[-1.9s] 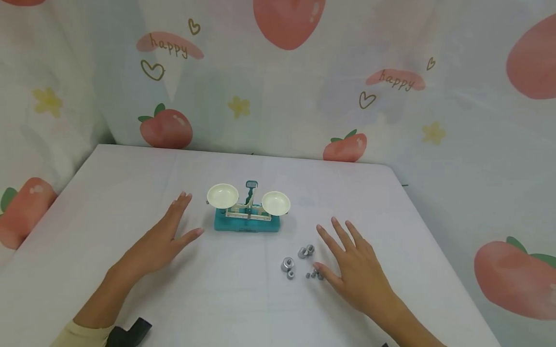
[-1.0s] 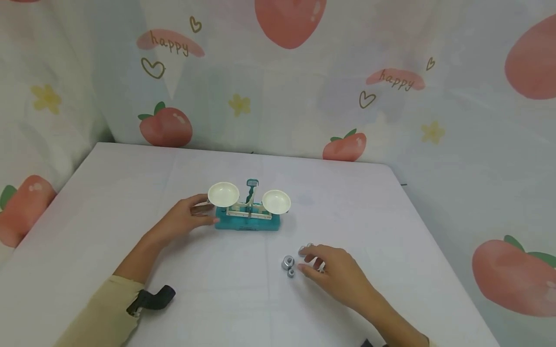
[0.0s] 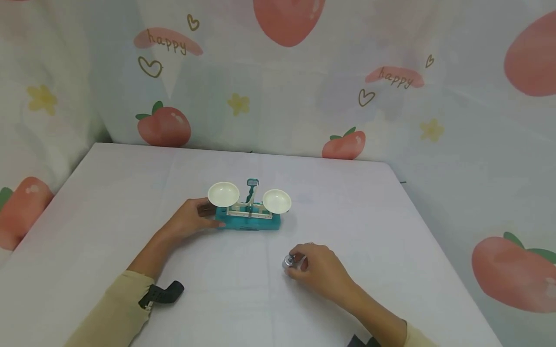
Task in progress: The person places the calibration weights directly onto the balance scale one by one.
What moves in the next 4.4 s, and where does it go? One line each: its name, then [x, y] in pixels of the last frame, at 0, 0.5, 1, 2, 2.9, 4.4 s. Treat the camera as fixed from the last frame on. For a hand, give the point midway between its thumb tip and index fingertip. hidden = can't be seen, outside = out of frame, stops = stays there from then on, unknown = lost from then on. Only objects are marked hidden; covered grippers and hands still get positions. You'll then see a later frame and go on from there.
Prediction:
large silver calibration weight: [288, 261] [289, 261] [289, 261] [288, 242] [266, 220] [230, 197]
right hand: [298, 264] [298, 264] [297, 262] [296, 244] [273, 222] [238, 197]

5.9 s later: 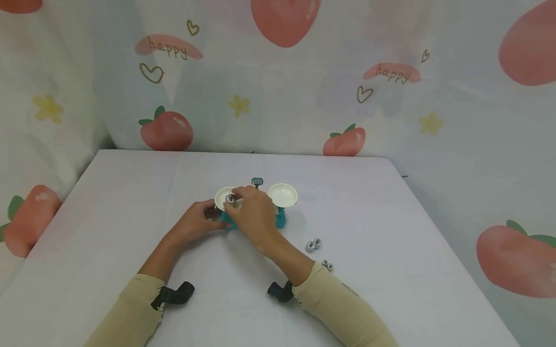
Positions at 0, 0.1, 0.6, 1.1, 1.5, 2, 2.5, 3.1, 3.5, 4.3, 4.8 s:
right hand: [239, 197] [239, 197] [241, 197] [253, 198] [270, 200] [302, 211] [308, 219] [326, 233] [336, 239] [330, 245] [327, 245]

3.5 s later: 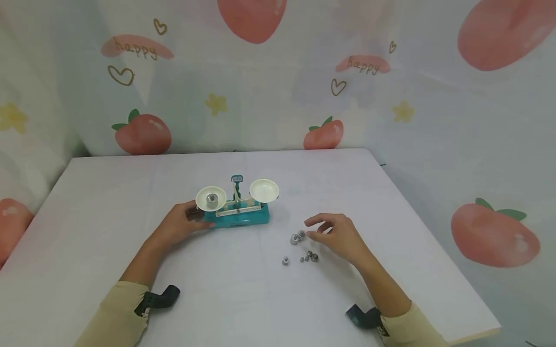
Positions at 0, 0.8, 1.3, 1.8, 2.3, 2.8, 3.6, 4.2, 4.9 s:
medium silver calibration weight: [301, 235] [301, 235] [301, 235] [301, 235] [301, 232] [302, 228] [301, 226] [298, 224] [289, 207]
right hand: [317, 230] [313, 237] [310, 237] [310, 238] [310, 234] [311, 231] [309, 227] [305, 225] [297, 208]

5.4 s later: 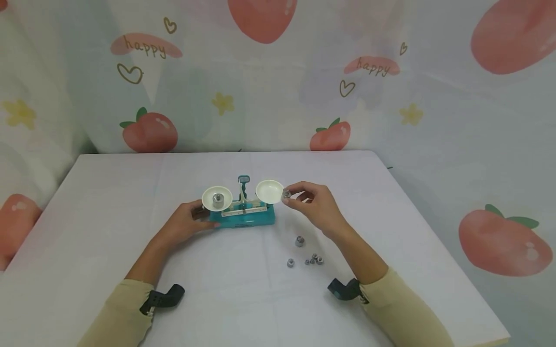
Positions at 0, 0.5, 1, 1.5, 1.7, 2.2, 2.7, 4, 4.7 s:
medium silver calibration weight: [286, 195] [276, 190] [270, 189] stops
right hand: [295, 196] [284, 191] [279, 190] [279, 190] [279, 190] [286, 190] [300, 204] [305, 257] [303, 264]

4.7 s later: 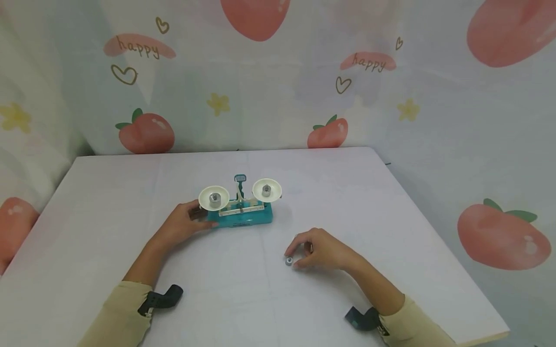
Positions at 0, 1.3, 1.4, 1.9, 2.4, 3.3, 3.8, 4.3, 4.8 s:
small silver calibration weight: [289, 260] [286, 256] [285, 253] [273, 236] [257, 218] [240, 208] [228, 206] [219, 202] [218, 200]
right hand: [300, 262] [297, 257] [295, 255] [283, 238] [266, 220] [249, 209] [238, 207] [229, 202] [227, 198]

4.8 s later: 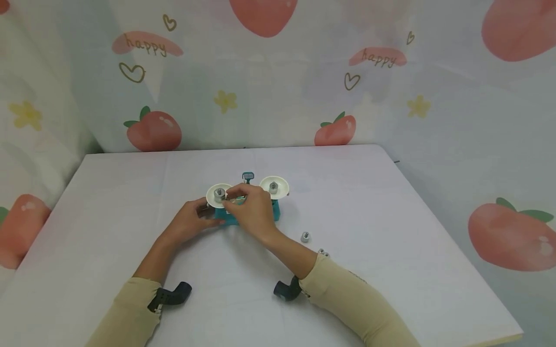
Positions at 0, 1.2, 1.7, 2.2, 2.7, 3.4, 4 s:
right hand: [235, 197] [241, 205] [251, 215] [282, 224] [318, 224] [321, 233] [317, 239]

